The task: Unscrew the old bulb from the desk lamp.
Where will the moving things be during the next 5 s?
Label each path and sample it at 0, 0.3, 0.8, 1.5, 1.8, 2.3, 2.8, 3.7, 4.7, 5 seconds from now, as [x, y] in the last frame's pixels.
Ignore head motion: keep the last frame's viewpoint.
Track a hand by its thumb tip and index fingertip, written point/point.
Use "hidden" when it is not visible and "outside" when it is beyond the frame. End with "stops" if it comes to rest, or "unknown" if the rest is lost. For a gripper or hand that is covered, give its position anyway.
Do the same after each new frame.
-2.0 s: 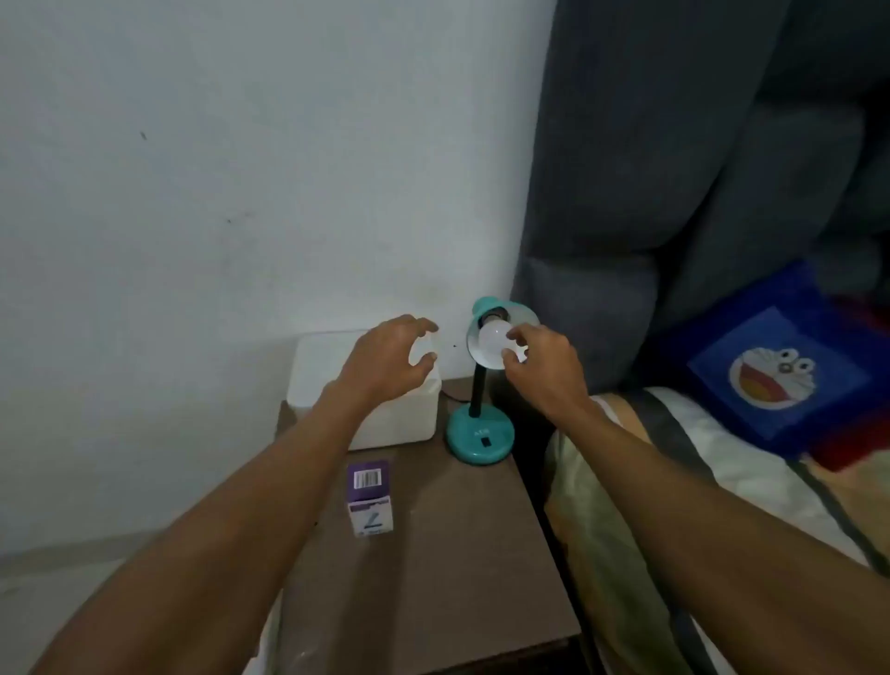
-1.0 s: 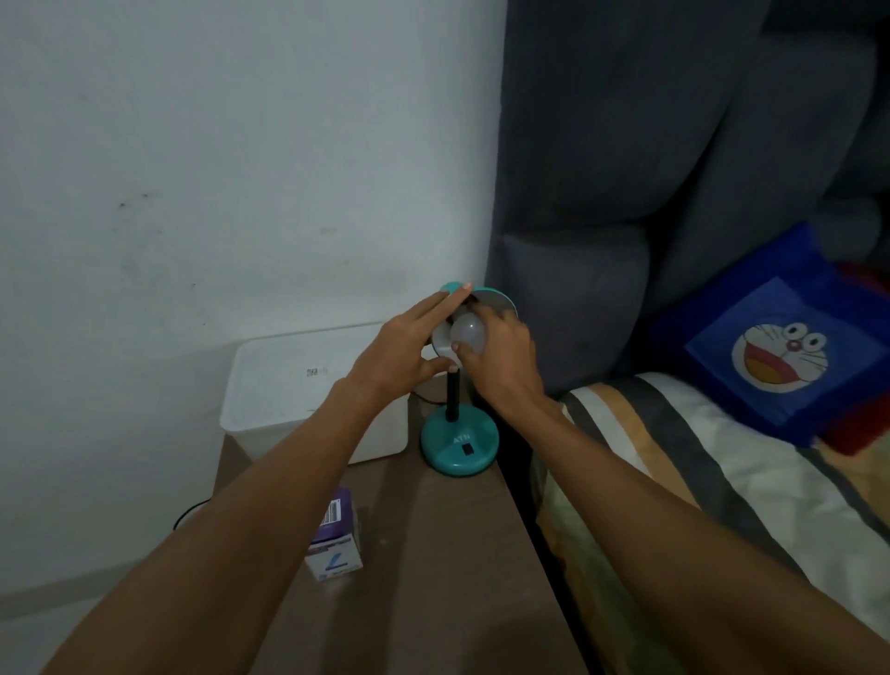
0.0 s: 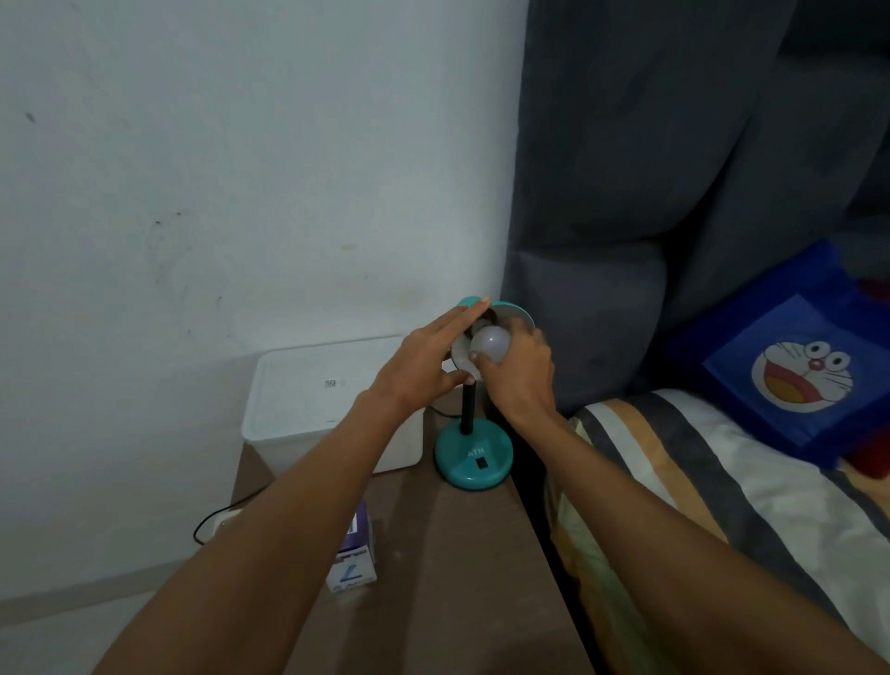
white light bulb: [491, 342] [491, 344] [494, 342] [495, 340] [498, 340] [492, 341] [491, 342] [496, 337] [511, 346] [527, 360]
left hand: [474, 379]/[482, 299] [476, 379]/[484, 299] [476, 380]/[484, 299] [476, 379]/[483, 299] [477, 378]/[486, 297] [477, 378]/[483, 299] [475, 377]/[483, 299] [475, 378]/[484, 298] [472, 379]/[486, 300] [466, 399]/[451, 313]
right hand: [475, 350]/[500, 324] [476, 345]/[498, 331] [478, 362]/[510, 324] [476, 352]/[508, 325] [481, 342]/[498, 319] [481, 353]/[492, 317] [480, 355]/[490, 318] [480, 337]/[506, 324] [494, 350]/[528, 325] [512, 368]/[541, 340]

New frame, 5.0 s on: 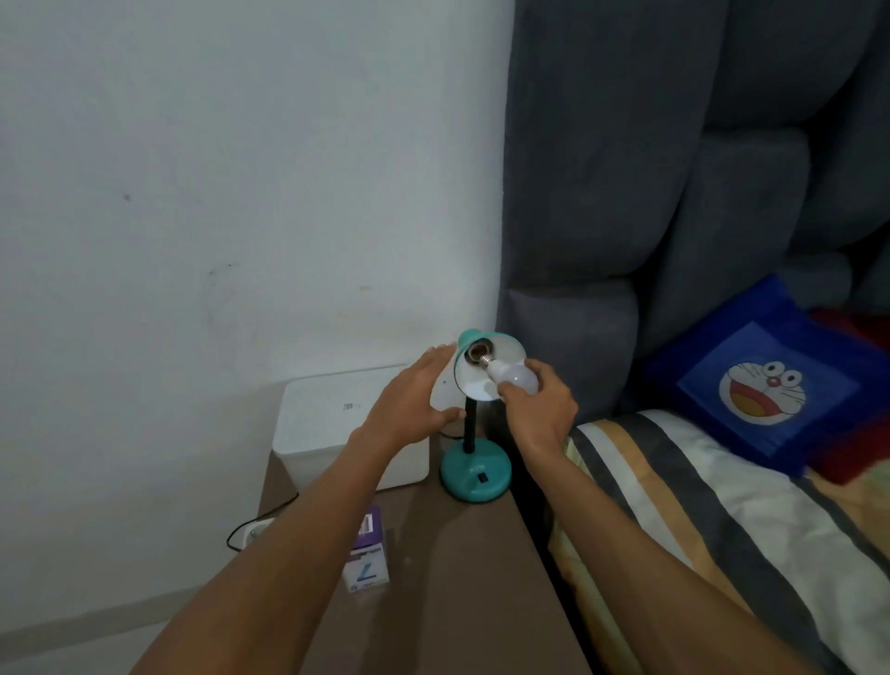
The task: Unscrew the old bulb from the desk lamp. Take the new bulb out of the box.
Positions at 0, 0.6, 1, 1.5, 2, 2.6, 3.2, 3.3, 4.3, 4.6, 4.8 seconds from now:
white light bulb: [512, 374] [440, 488] [435, 514] [441, 509] [447, 504] stops
purple and white bulb carton: [367, 551] [367, 551] [359, 545] [360, 546] [356, 548] [352, 545] [350, 545] [349, 547] [344, 551] [347, 549] [353, 556]
left hand: [465, 411]/[451, 340] [385, 555]/[342, 491] [378, 563]/[345, 501] stops
right hand: [501, 383]/[525, 361] [438, 493]/[458, 463] [437, 509]/[458, 491] [374, 513]/[372, 485] [364, 539]/[353, 519] [356, 504]/[353, 497] [366, 531]/[361, 523] [362, 535]/[356, 526] [345, 528]/[347, 522] [352, 515]/[355, 509] [347, 489]/[353, 480]

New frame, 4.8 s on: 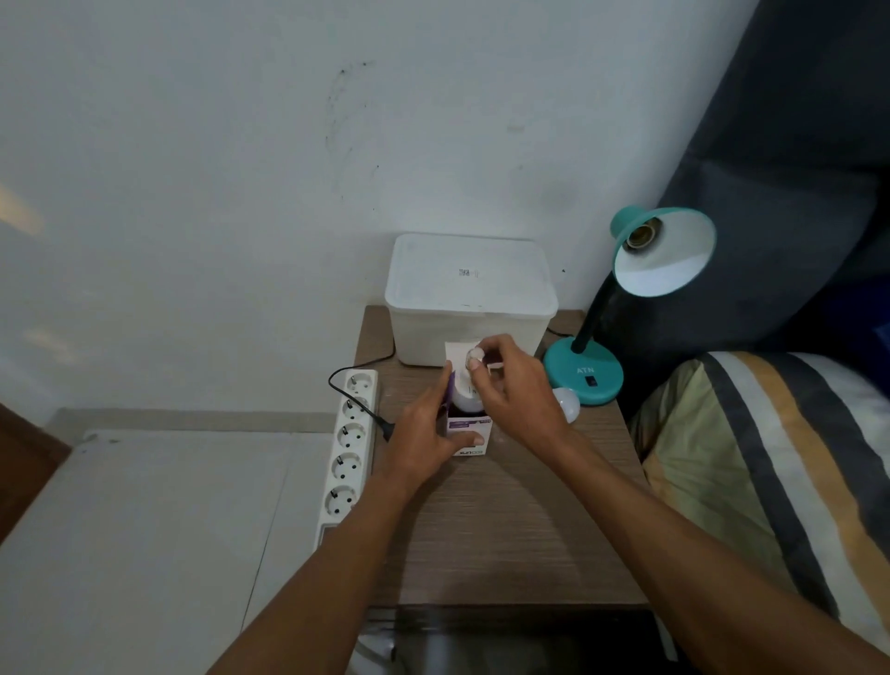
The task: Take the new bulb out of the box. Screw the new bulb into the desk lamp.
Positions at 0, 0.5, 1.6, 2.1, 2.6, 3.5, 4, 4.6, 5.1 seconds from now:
white light bulb: [469, 385] [516, 403] [518, 444] [565, 390] [635, 343] [671, 259] [667, 258] [669, 253] [659, 254]
purple and white bulb carton: [469, 426] [468, 413] [472, 415] [470, 365] [517, 385] stops
left hand: [482, 441]/[453, 369] [481, 440]/[444, 360] [479, 436]/[469, 376] [472, 387]/[460, 337] [549, 385]/[524, 307] [649, 300]/[669, 208] [644, 295]/[661, 209] stops
right hand: [471, 358]/[476, 352] [510, 336]/[498, 358] [483, 408]/[499, 396] [562, 354]/[561, 344] [623, 345]/[643, 324] [659, 277]/[689, 236] [654, 269]/[689, 238] [651, 268]/[688, 231] [651, 274]/[670, 228]

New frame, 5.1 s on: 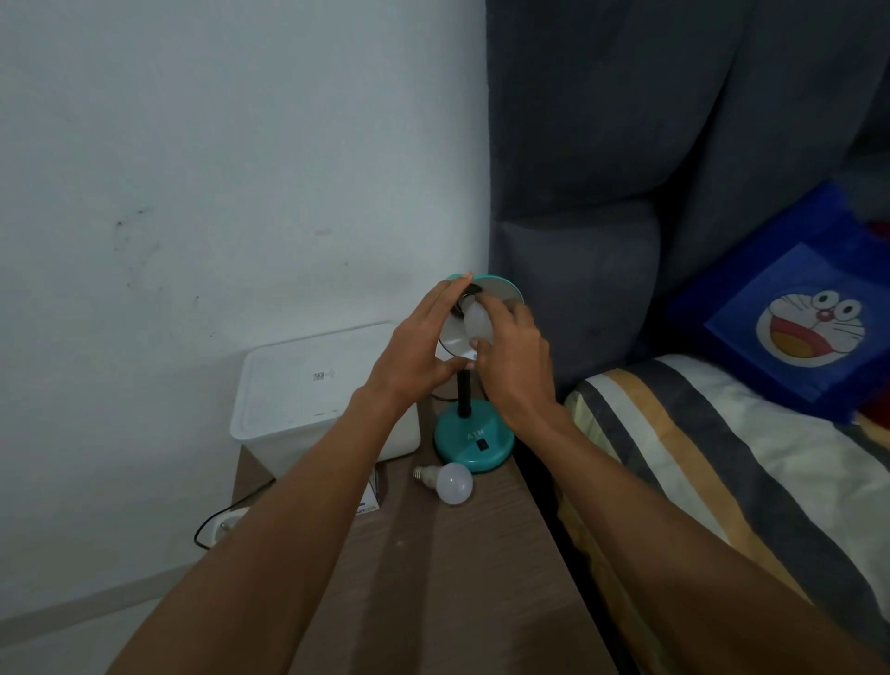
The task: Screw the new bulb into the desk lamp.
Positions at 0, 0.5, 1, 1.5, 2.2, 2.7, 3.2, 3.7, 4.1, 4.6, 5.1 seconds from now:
right hand: [476, 341]/[479, 295] [473, 327]/[487, 293] [475, 324]/[505, 295] [462, 320]/[495, 296] [474, 310]/[505, 307] [493, 309]/[502, 309] [460, 320]/[484, 297] [468, 326]/[499, 295] [477, 309]/[500, 287] [470, 313]/[502, 293] [470, 306]/[504, 290]

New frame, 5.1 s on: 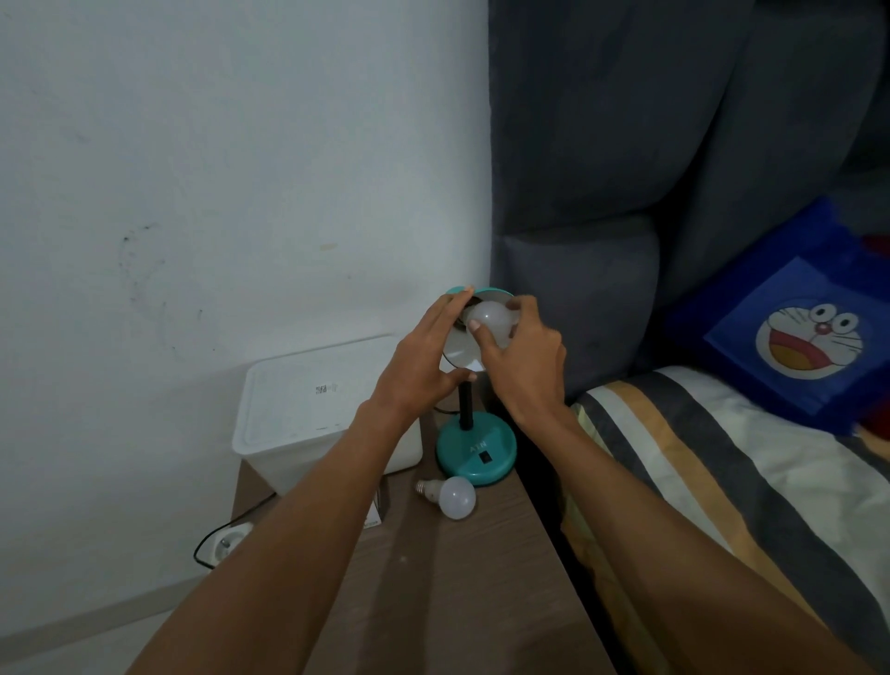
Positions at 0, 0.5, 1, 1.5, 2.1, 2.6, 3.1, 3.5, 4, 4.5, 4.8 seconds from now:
right hand: [474, 320]/[507, 304] [467, 335]/[502, 316] [482, 318]/[508, 308] [480, 308]/[500, 337] [481, 307]/[507, 331] [483, 313]/[505, 327] [473, 321]/[508, 312] [473, 320]/[510, 321] [469, 329]/[507, 313] [476, 320]/[498, 306] [476, 320]/[505, 320]

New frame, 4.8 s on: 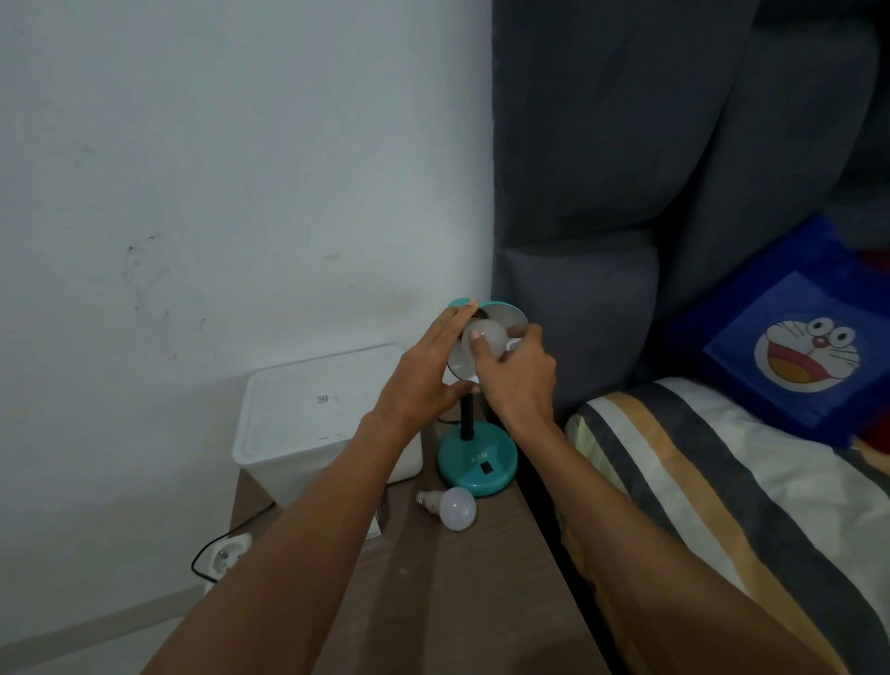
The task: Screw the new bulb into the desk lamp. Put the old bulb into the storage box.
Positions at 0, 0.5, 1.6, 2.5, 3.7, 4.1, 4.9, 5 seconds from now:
white light bulb: [451, 507] [451, 507] [451, 507] [451, 507] [451, 507] [451, 507] [419, 480] [393, 458]
white storage box lid: [323, 398] [323, 398] [323, 398] [313, 387] outside stops
left hand: [482, 382]/[469, 306] [484, 383]/[472, 307] [381, 394]/[327, 330] [301, 443]/[253, 380] outside [331, 596]/[272, 557] [307, 452]/[267, 414] [307, 450]/[266, 408]
right hand: [478, 332]/[507, 331] [466, 345]/[500, 344] [363, 342]/[392, 297] [337, 439]/[383, 369] outside/[494, 627] [435, 588]/[458, 553] [413, 493]/[421, 459] [387, 470]/[397, 431]

